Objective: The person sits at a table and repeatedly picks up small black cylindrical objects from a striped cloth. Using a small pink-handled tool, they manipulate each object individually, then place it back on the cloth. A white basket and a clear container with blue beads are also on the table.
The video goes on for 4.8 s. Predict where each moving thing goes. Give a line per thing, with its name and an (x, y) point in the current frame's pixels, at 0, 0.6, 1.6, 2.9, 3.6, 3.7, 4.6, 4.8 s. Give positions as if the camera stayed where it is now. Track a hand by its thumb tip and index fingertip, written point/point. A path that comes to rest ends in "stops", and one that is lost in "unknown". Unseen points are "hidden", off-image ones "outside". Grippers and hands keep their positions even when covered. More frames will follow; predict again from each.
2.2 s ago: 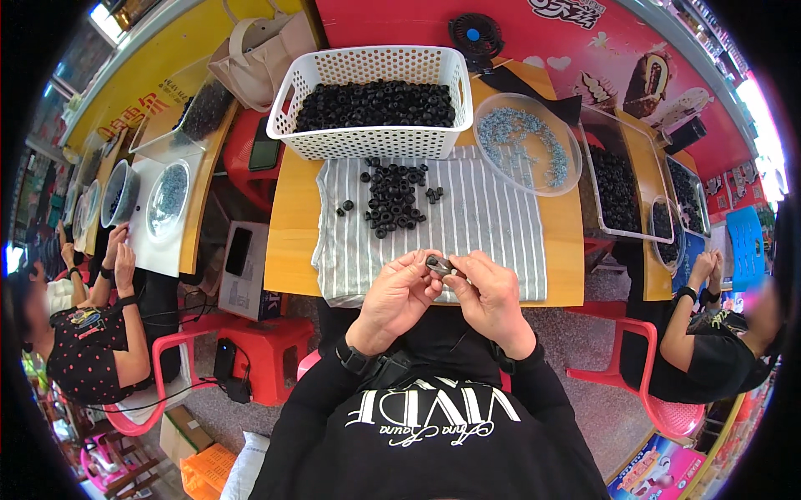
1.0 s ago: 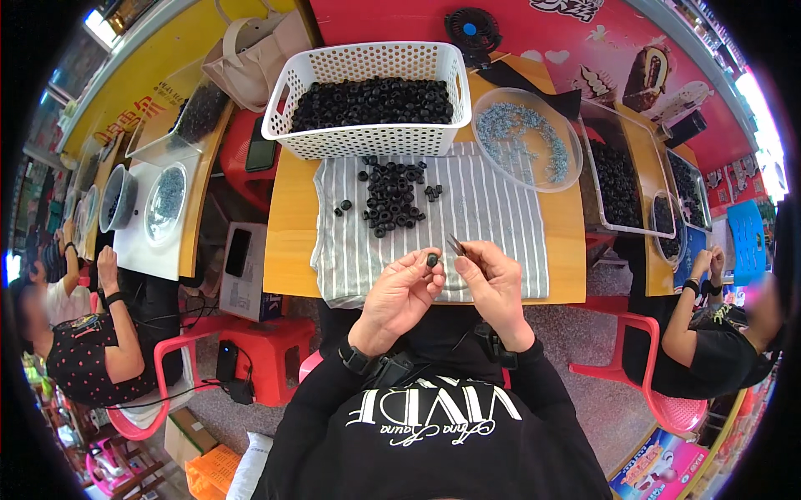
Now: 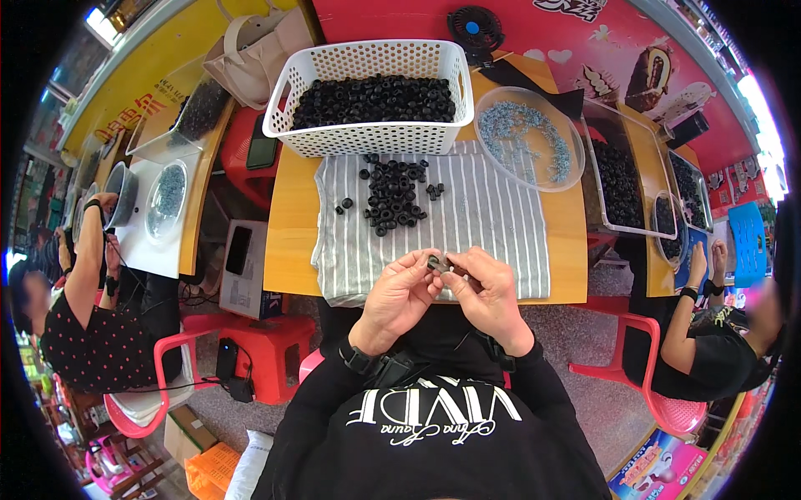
small metal snips with pink handle: (453, 270) (454, 272) (449, 255) (478, 252) (502, 257) (506, 255) (486, 269) (484, 271)
small black cylindrical piece: (433, 261) (434, 264) (436, 263) (447, 265) (463, 262) stops
left hand: (421, 261)/(436, 253) (423, 262)/(437, 256) (424, 261)/(440, 255) (445, 278)/(445, 258) (465, 272)/(466, 257) stops
right hand: (449, 276)/(448, 258) (450, 279)/(451, 260) (451, 267)/(448, 254) (472, 261)/(475, 254) (512, 250)/(493, 250) (516, 248)/(496, 249) (480, 276)/(482, 270) (478, 277)/(480, 270)

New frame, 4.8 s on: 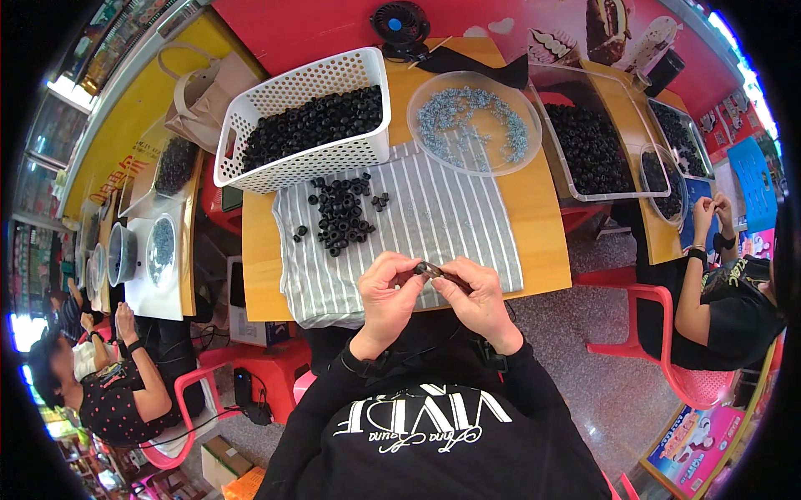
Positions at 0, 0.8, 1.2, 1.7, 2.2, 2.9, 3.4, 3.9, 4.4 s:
small metal snips with pink handle: (443, 274) (443, 275) (445, 265) (455, 263) (470, 249) (466, 250) (466, 249) (474, 245) (478, 250)
small black cylindrical piece: (421, 267) (421, 268) (424, 270) (438, 279) (426, 265) (409, 244) stops
left hand: (423, 273)/(420, 262) (422, 274)/(420, 264) (428, 278)/(425, 267) (440, 285)/(440, 273) (427, 274)/(425, 261) (363, 232)/(364, 219) (368, 237)/(367, 217) (369, 232)/(366, 224) (375, 226)/(372, 222)
right hand: (437, 281)/(438, 273) (437, 283)/(436, 276) (444, 275)/(443, 271) (447, 278)/(447, 261) (463, 264)/(460, 253) (462, 263)/(457, 254) (461, 262)/(456, 253) (469, 258)/(466, 249) (465, 256)/(462, 247)

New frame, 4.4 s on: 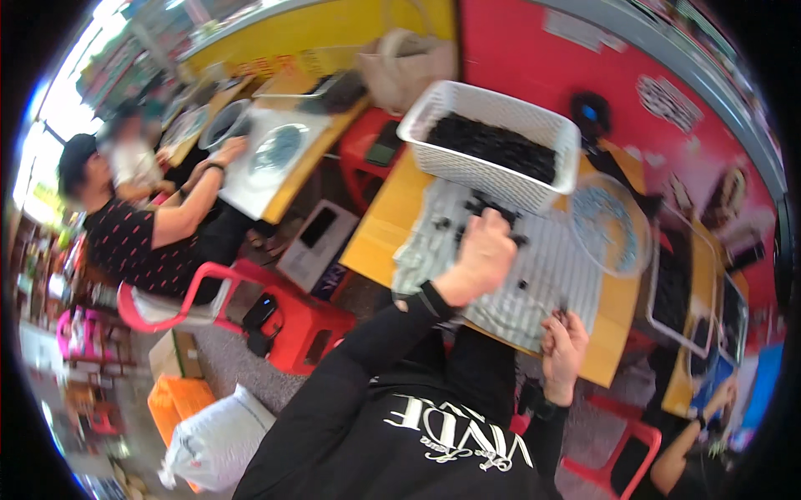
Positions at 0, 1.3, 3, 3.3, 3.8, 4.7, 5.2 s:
small metal snips with pink handle: (562, 319) (515, 308) (536, 298) (497, 296) (499, 303) (512, 293) (501, 284)
small black cylindrical piece: hidden (499, 292) (450, 251) (480, 280) (485, 291) (481, 282) (479, 288)
left hand: (495, 257)/(495, 252) (499, 302)/(502, 290) (454, 256)/(451, 248) (482, 288)/(482, 276) (484, 298)/(488, 289) (483, 290)/(481, 281) (482, 295)/(483, 285)
right hand: (551, 318)/(551, 310) (507, 313)/(515, 308) (534, 303)/(548, 288) (493, 302)/(500, 293) (493, 307)/(496, 301) (509, 300)/(525, 284) (488, 289)/(503, 266)

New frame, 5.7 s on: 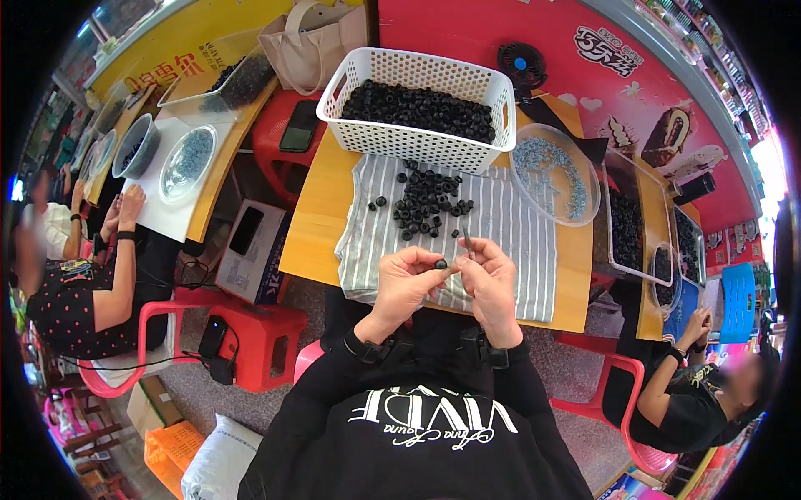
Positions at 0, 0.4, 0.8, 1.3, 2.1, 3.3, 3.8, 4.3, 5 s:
small metal snips with pink handle: (469, 249) (458, 275) (454, 275) (456, 279) (461, 287) (506, 260) (487, 271) (452, 275) (440, 278)
small black cylindrical piece: (441, 264) (441, 265) (441, 268) (440, 266) (442, 280) (458, 255) stops
small black cylindrical piece: hidden hidden hidden hidden hidden hidden (415, 241) (425, 260) (428, 265)
left hand: (446, 270)/(444, 262) (441, 272)/(441, 261) (440, 274)/(441, 263) (438, 273)/(439, 262) (443, 290)/(445, 276) (445, 269)/(436, 251) (407, 243)/(414, 232) (411, 252)/(427, 248) (414, 263)/(419, 260)
right hand: (460, 259)/(461, 242) (450, 280)/(454, 264) (450, 283)/(452, 268) (448, 286)/(452, 270) (460, 296)/(463, 280) (504, 270)/(507, 259) (478, 281)/(483, 266) (443, 284)/(451, 264) (436, 286)/(441, 268)

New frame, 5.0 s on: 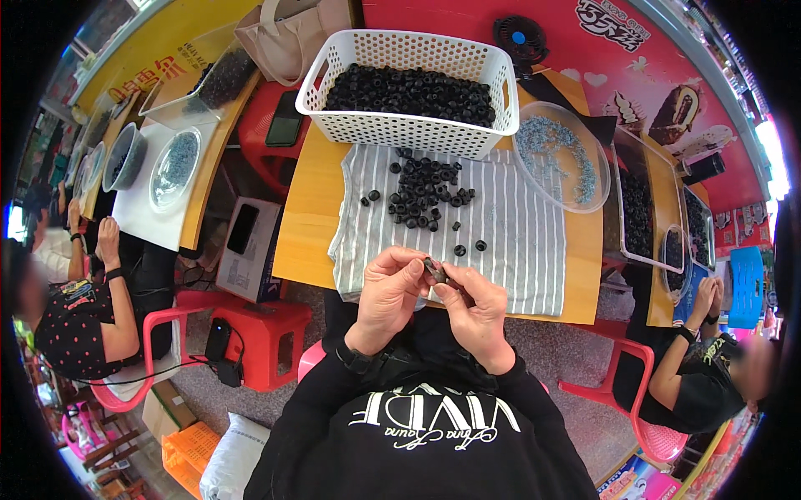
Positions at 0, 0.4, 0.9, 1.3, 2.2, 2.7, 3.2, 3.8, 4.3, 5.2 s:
small metal snips with pink handle: (442, 276) (442, 275) (484, 259) (543, 269) (593, 307) (591, 308) hidden hidden (595, 308) (578, 309)
small black cylindrical piece: (428, 264) (428, 265) (441, 257) (527, 274) (603, 287) (604, 290) (614, 291) hidden hidden hidden
left hand: (412, 263)/(418, 259) (415, 266)/(419, 264) (428, 253)/(437, 251) (517, 270)/(523, 270) (599, 279)/(605, 282) (602, 286)/(604, 285) (614, 285)/(615, 288) (646, 297)/(642, 296) (512, 277)/(509, 277) (445, 247)/(451, 231)
right hand: (437, 285)/(442, 266) (440, 285)/(441, 270) (480, 269)/(483, 253) (531, 277)/(540, 260) (590, 311)/(591, 301) (588, 309)/(591, 299) (595, 308)/(593, 302) (599, 315)/(593, 308) (595, 312)/(594, 299) (584, 307)/(579, 294)

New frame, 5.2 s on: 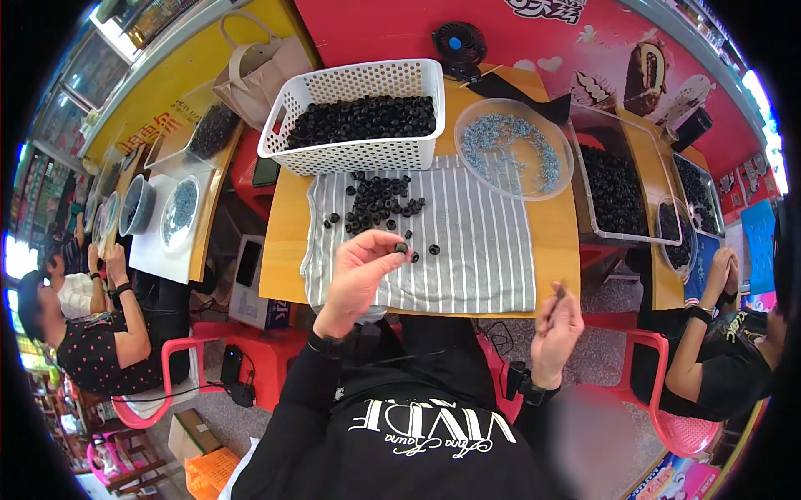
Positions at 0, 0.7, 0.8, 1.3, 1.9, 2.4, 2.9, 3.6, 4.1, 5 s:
small metal snips with pink handle: (556, 301) (450, 292) (451, 291) (453, 294) (455, 294) (458, 291) (530, 292) (547, 313) (550, 312) (536, 301)
small black cylindrical piece: (400, 249) (431, 280) (433, 281) (439, 287) (440, 288) (443, 285) (484, 271) (620, 271) (599, 277) (509, 274)
left hand: (397, 255)/(400, 240) (421, 280)/(433, 268) (421, 280)/(434, 270) (424, 282)/(441, 277) (427, 284)/(443, 278) (430, 280)/(446, 273) (473, 264)/(488, 261) (622, 257)/(624, 266) (600, 259)/(606, 276) (511, 285)/(521, 269)
right hand: (562, 298)/(555, 286) (442, 297)/(447, 275) (443, 297)/(449, 275) (446, 299)/(453, 277) (445, 300)/(449, 282) (455, 292)/(450, 286) (541, 286)/(523, 281) (569, 300)/(555, 299) (569, 300)/(557, 292) (543, 297)/(532, 288)

